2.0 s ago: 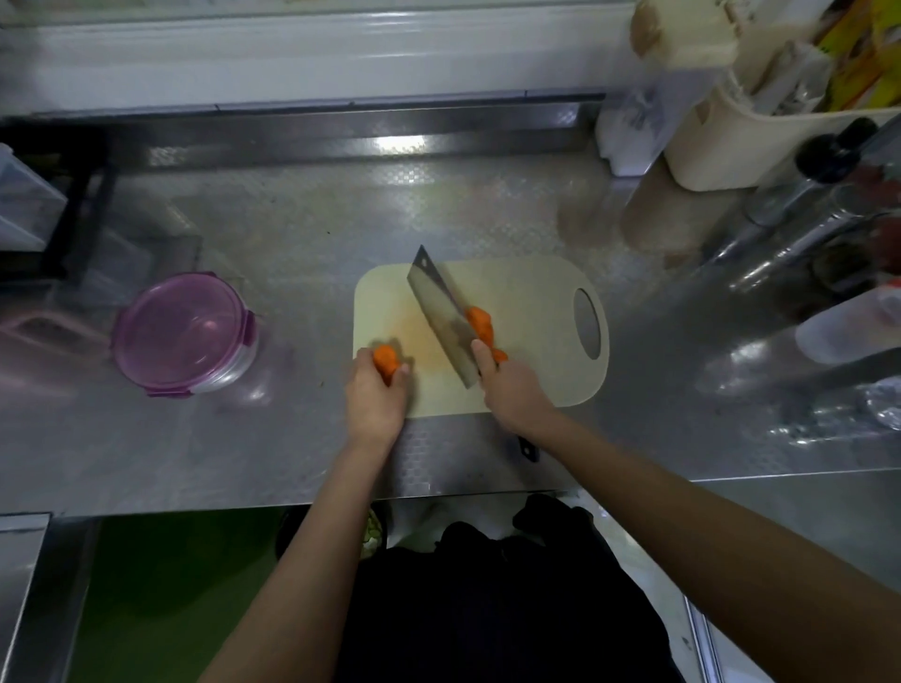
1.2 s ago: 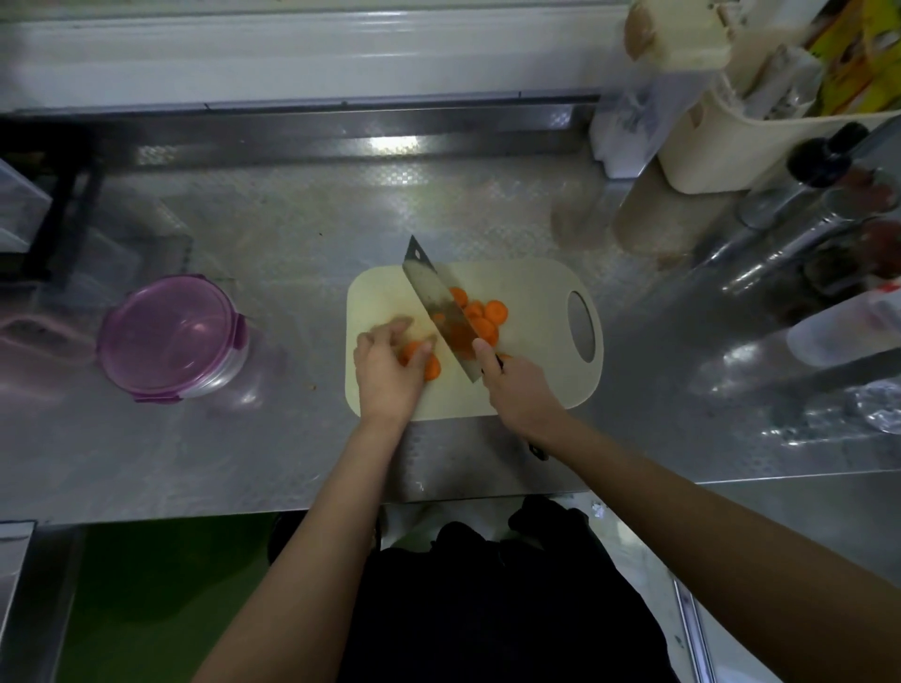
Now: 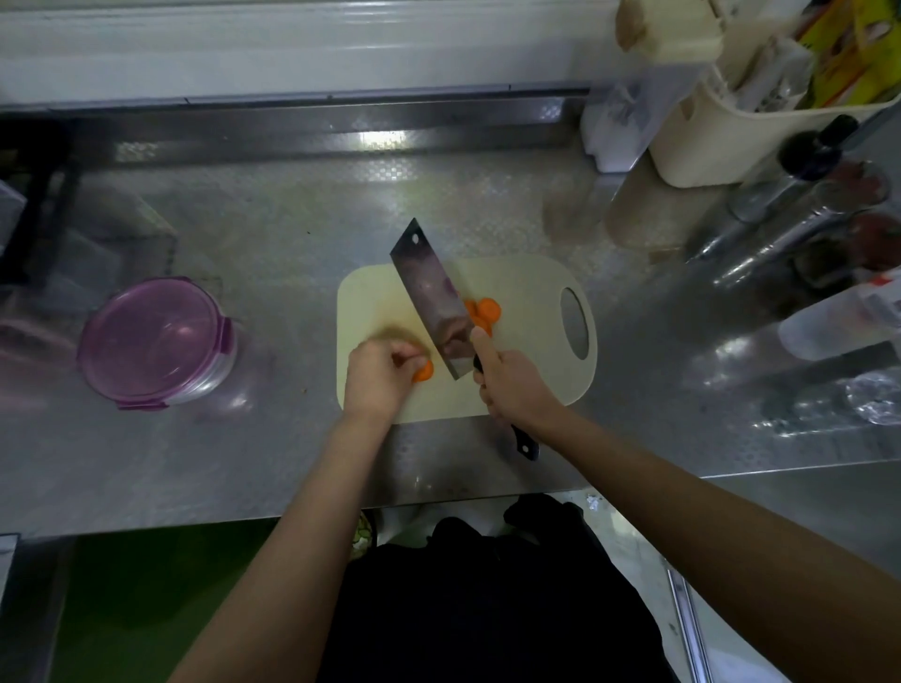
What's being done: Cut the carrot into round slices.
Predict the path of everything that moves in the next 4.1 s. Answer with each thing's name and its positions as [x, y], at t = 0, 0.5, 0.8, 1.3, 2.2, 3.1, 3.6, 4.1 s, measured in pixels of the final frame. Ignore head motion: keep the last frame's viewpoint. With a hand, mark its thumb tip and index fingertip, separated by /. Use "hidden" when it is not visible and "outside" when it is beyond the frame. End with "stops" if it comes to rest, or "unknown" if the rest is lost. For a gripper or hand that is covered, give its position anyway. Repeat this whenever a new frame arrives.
steel cleaver with black handle: [442, 313] [441, 320] [427, 328] stops
left hand: [422, 354]/[423, 351] [424, 357]/[405, 316] [415, 354]/[396, 335] [412, 342]/[405, 338] [422, 350]/[403, 332] [443, 399]/[417, 347] [435, 363]/[412, 345] [419, 381]/[414, 344]
right hand: [472, 326]/[485, 380] [471, 336]/[475, 390] [456, 349]/[459, 386] [454, 348]/[463, 397] [455, 350]/[460, 401] [455, 353]/[463, 402] [454, 350]/[461, 394] [452, 352]/[465, 404]

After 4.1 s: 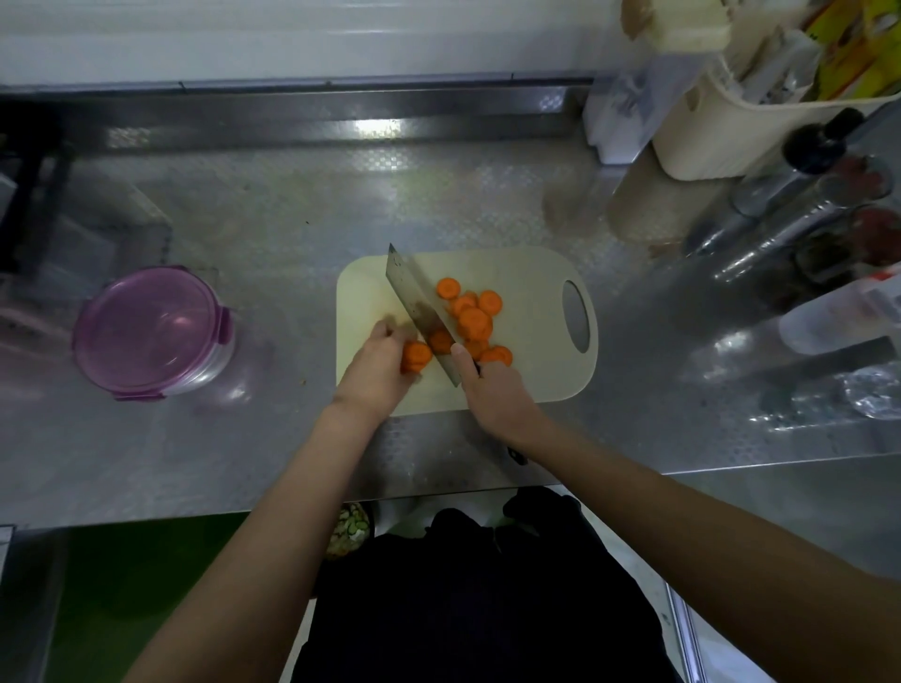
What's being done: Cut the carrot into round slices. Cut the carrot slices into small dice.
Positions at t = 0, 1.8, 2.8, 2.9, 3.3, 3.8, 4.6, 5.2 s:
steel cleaver with black handle: [428, 323] [408, 318] [427, 322] [425, 327] [422, 331] [407, 319] [416, 312] [421, 331]
left hand: [419, 373]/[414, 336] [411, 348]/[410, 344] [416, 345]/[407, 346] [415, 346]/[408, 347] [414, 347]/[409, 346] [412, 348]/[409, 346] [424, 355]/[413, 352] [415, 353]/[409, 352]
right hand: [453, 345]/[467, 397] [458, 365]/[466, 339] [460, 341]/[474, 385] [458, 348]/[473, 393] [452, 365]/[470, 353] [468, 369]/[442, 321] [444, 331]/[457, 348] [476, 360]/[468, 315]

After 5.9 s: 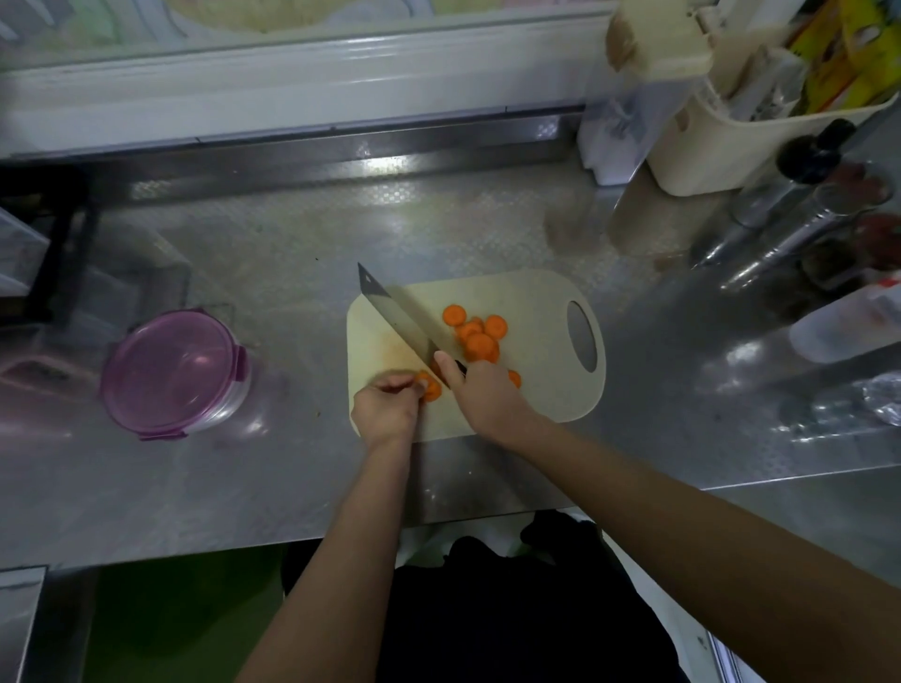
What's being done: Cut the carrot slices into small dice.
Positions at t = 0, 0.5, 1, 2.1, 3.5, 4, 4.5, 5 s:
steel cleaver with black handle: [412, 334] [423, 365] [420, 360] [420, 360] [400, 348] [417, 361] [418, 366] [399, 356]
right hand: [443, 355]/[456, 378] [452, 387]/[479, 422] [481, 393]/[484, 347] [473, 398]/[446, 354] [467, 384]/[452, 330] [442, 397]/[462, 392] [480, 409]/[450, 360] [429, 384]/[447, 392]

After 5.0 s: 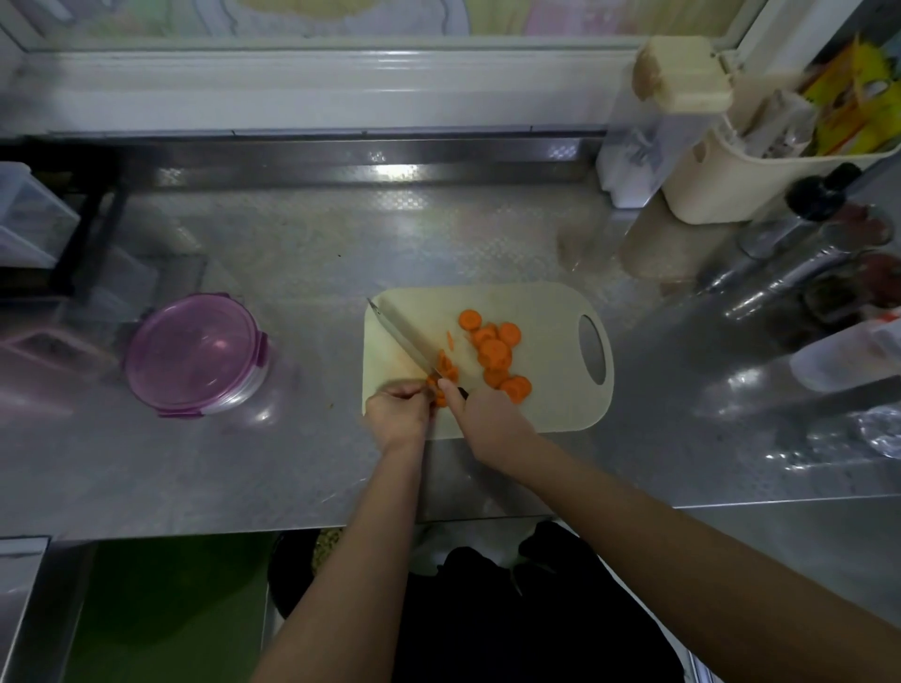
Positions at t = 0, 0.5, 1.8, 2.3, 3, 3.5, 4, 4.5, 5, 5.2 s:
steel cleaver with black handle: [417, 353] [424, 343] [410, 353] [418, 349] [423, 363] [433, 340] [431, 360] [422, 360] [414, 357] [408, 355]
right hand: [445, 382]/[459, 393] [484, 380]/[480, 334] [432, 387]/[441, 389] [476, 386]/[468, 339] [492, 409]/[495, 353] [461, 366]/[474, 396] [462, 386]/[468, 399] [478, 401]/[458, 349] [442, 392]/[443, 387] [455, 402]/[442, 368]

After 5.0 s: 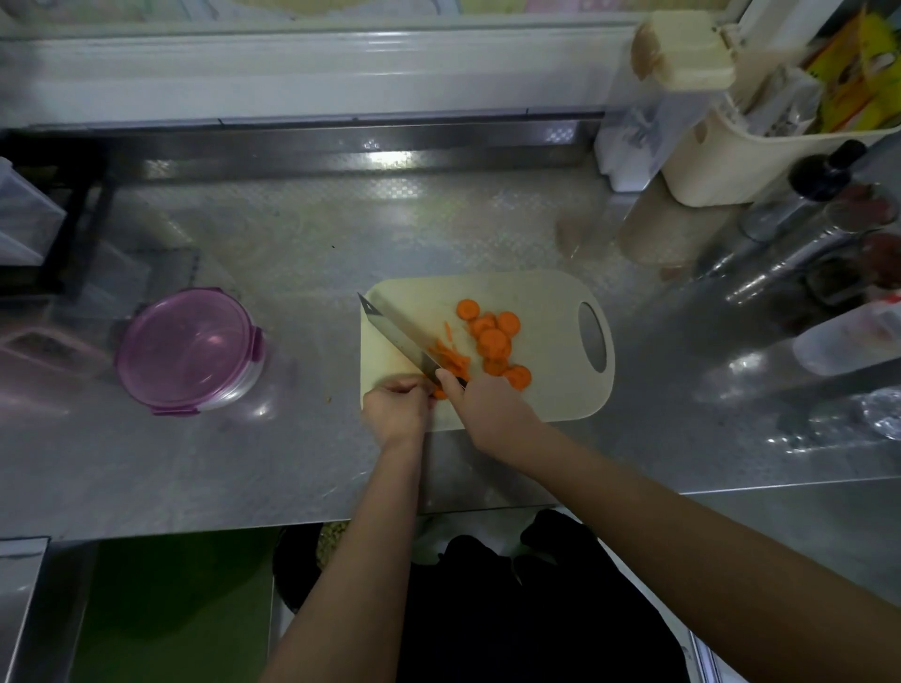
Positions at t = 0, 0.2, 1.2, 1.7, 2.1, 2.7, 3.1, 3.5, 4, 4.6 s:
steel cleaver with black handle: [411, 349] [405, 347] [417, 345] [421, 349] [413, 345] [403, 346] [393, 340] [421, 338] [426, 344] [431, 350]
right hand: [441, 384]/[442, 378] [454, 393]/[440, 359] [476, 390]/[447, 348] [473, 397]/[455, 358] [473, 395]/[448, 351] [460, 388]/[444, 346] [439, 371]/[447, 365] [482, 362]/[480, 337] unknown

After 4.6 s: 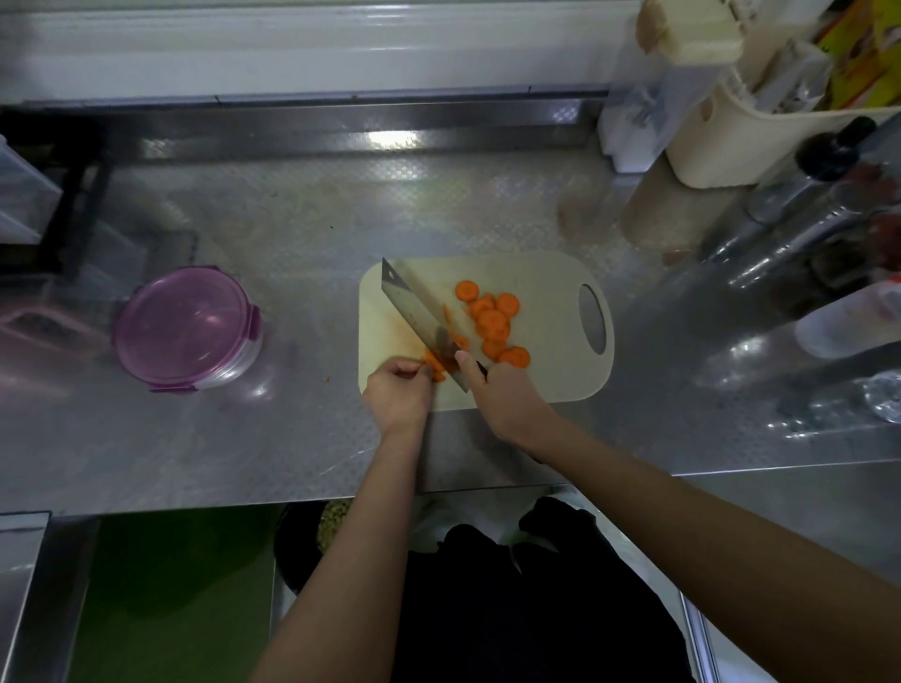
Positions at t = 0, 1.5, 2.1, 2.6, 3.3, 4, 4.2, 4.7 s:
steel cleaver with black handle: [429, 330] [404, 316] [417, 332] [416, 334] [414, 335] [415, 328] [417, 331] [409, 333]
right hand: [459, 351]/[467, 380] [456, 363]/[454, 330] [473, 368]/[453, 328] [464, 373]/[481, 371] [479, 369]/[476, 333] [482, 368]/[445, 327] [485, 372]/[448, 332] [482, 378]/[438, 332]

